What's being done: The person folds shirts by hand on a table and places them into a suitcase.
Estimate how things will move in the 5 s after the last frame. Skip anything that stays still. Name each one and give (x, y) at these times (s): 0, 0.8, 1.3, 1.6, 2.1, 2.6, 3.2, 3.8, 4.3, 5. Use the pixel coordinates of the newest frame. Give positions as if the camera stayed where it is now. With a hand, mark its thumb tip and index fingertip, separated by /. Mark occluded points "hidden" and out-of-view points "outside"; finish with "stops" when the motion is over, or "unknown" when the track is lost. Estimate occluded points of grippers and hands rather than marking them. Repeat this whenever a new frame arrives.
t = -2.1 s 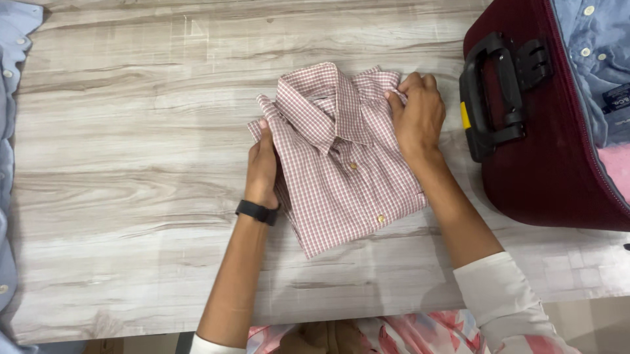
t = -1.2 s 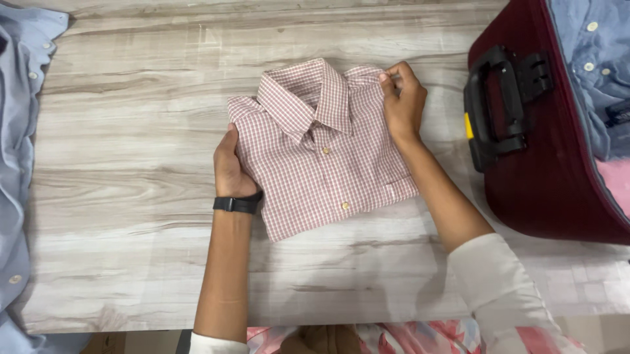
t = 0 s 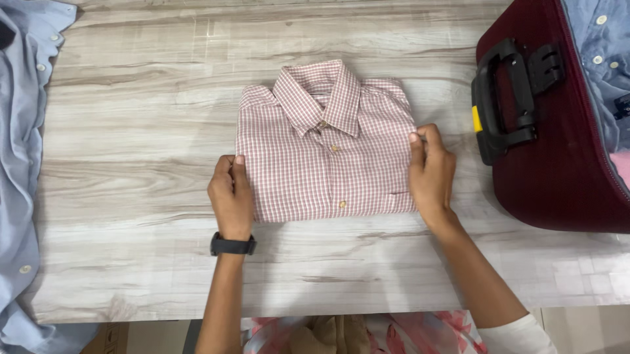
pink checked shirt: (328, 149) (332, 152) (339, 164) (339, 172) (473, 53) outside outside outside outside outside
left hand: (240, 158)/(250, 168) (331, 153)/(314, 119) (292, 154)/(260, 147) (293, 158)/(270, 161) (366, 5)/(331, 7) outside outside outside (402, 106)/(410, 56) outside
right hand: (413, 136)/(413, 140) (351, 138)/(361, 102) (377, 148)/(416, 129) (385, 168)/(425, 151) (600, 48)/outside unknown

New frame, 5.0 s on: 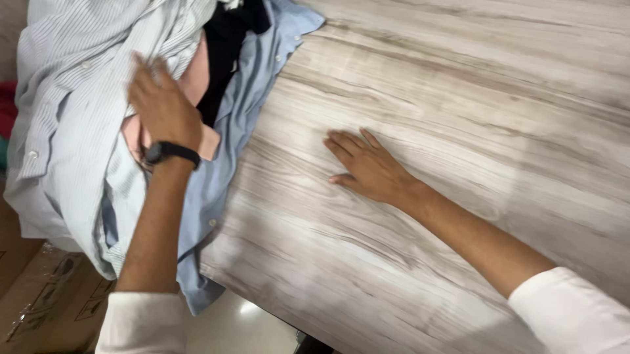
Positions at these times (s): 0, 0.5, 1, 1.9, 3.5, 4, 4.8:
white pinstriped shirt: (89, 113) (94, 103) (141, 114) (497, 247) outside (503, 293) (504, 286)
left hand: (181, 94)/(159, 61) (134, 91)/(126, 81) (237, 100)/(232, 79) (362, 223)/(380, 185) outside (302, 87)/(287, 63) (621, 178)/(578, 198)
right hand: (330, 184)/(327, 142) (333, 171)/(331, 140) (348, 187)/(364, 149) (580, 328)/outside outside outside/(453, 334) outside

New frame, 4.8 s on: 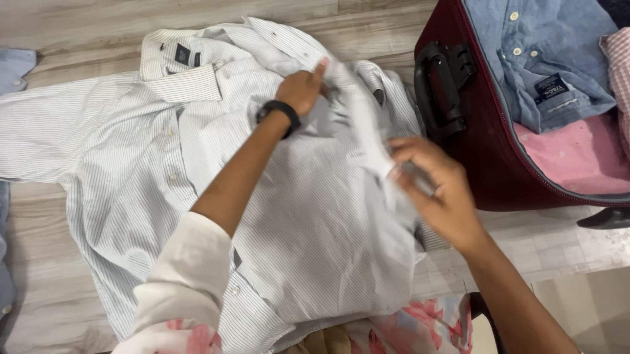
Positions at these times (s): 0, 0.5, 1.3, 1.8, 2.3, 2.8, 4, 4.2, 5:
white pinstriped shirt: (266, 192) (251, 188) (263, 208) (269, 214) (256, 193) (255, 185) (261, 195) (261, 197) (264, 192)
left hand: (325, 65)/(327, 94) (195, 7)/(195, 21) (297, 173)/(279, 142) (200, 127)/(198, 134) (127, 27)/(133, 37) (204, 10)/outside (238, 145)/(234, 145) (234, 142)/(228, 140) (217, 101)/(232, 87)
right hand: (392, 174)/(390, 167) (318, 278)/(314, 277) (305, 182)/(310, 142) (279, 143)/(284, 139) (306, 70)/(306, 81) (261, 78)/(267, 47) (251, 179)/(253, 175) (263, 169)/(264, 165) (247, 143)/(253, 127)

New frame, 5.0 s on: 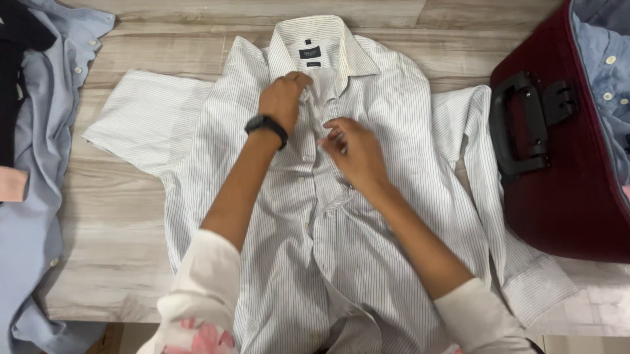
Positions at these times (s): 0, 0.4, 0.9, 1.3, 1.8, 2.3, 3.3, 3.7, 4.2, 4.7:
white pinstriped shirt: (320, 192) (318, 179) (318, 181) (314, 181) (316, 179) (317, 182) stops
left hand: (290, 94)/(307, 83) (311, 76)/(311, 71) (344, 98)/(323, 86) (321, 79)/(316, 67) (319, 73)/(314, 55) (303, 141)/(302, 140) (315, 137)/(316, 130) (312, 136)/(314, 132) (317, 140)/(313, 137) (316, 141)/(312, 136)
right hand: (318, 141)/(326, 127) (306, 153)/(308, 131) (310, 149)/(316, 129) (319, 145)/(318, 140) (319, 144)/(332, 124) (326, 136)/(327, 134) (328, 141)/(326, 135) (321, 142)/(325, 137) stops

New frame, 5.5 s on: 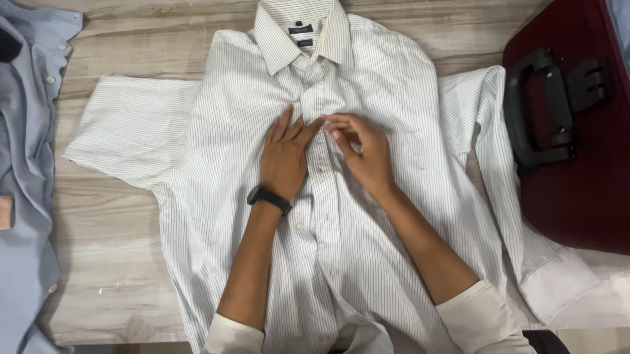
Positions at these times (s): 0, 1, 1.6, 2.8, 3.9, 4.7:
white pinstriped shirt: (321, 187) (316, 188) (317, 190) (316, 193) (336, 182) (335, 179)
left hand: (298, 142)/(320, 114) (301, 164)/(302, 158) (305, 160)/(306, 152) (309, 160)/(303, 175) (318, 149)/(324, 133) (328, 162)/(327, 156)
right hand: (333, 133)/(328, 118) (322, 166)/(330, 162) (321, 158)/(320, 156) (322, 161)/(320, 163) (340, 175)/(346, 154) (339, 165)/(339, 162)

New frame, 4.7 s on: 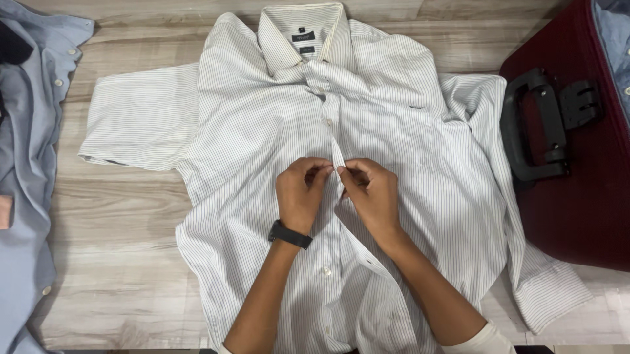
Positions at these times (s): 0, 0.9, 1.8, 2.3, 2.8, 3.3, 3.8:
white pinstriped shirt: (335, 185) (334, 187) (333, 187) (332, 187) (340, 183) (340, 141) (345, 158)
left hand: (328, 168)/(328, 162) (325, 165)/(326, 160) (327, 167)/(323, 167) (324, 166)/(332, 166) (330, 154)/(330, 127) (328, 86)/(322, 66) (359, 253)/(351, 209)
right hand: (340, 171)/(340, 168) (343, 172)/(335, 167) (336, 174)/(336, 170) (347, 167)/(341, 169) (414, 186)/(413, 166) (395, 107)/(387, 85) (432, 226)/(437, 207)

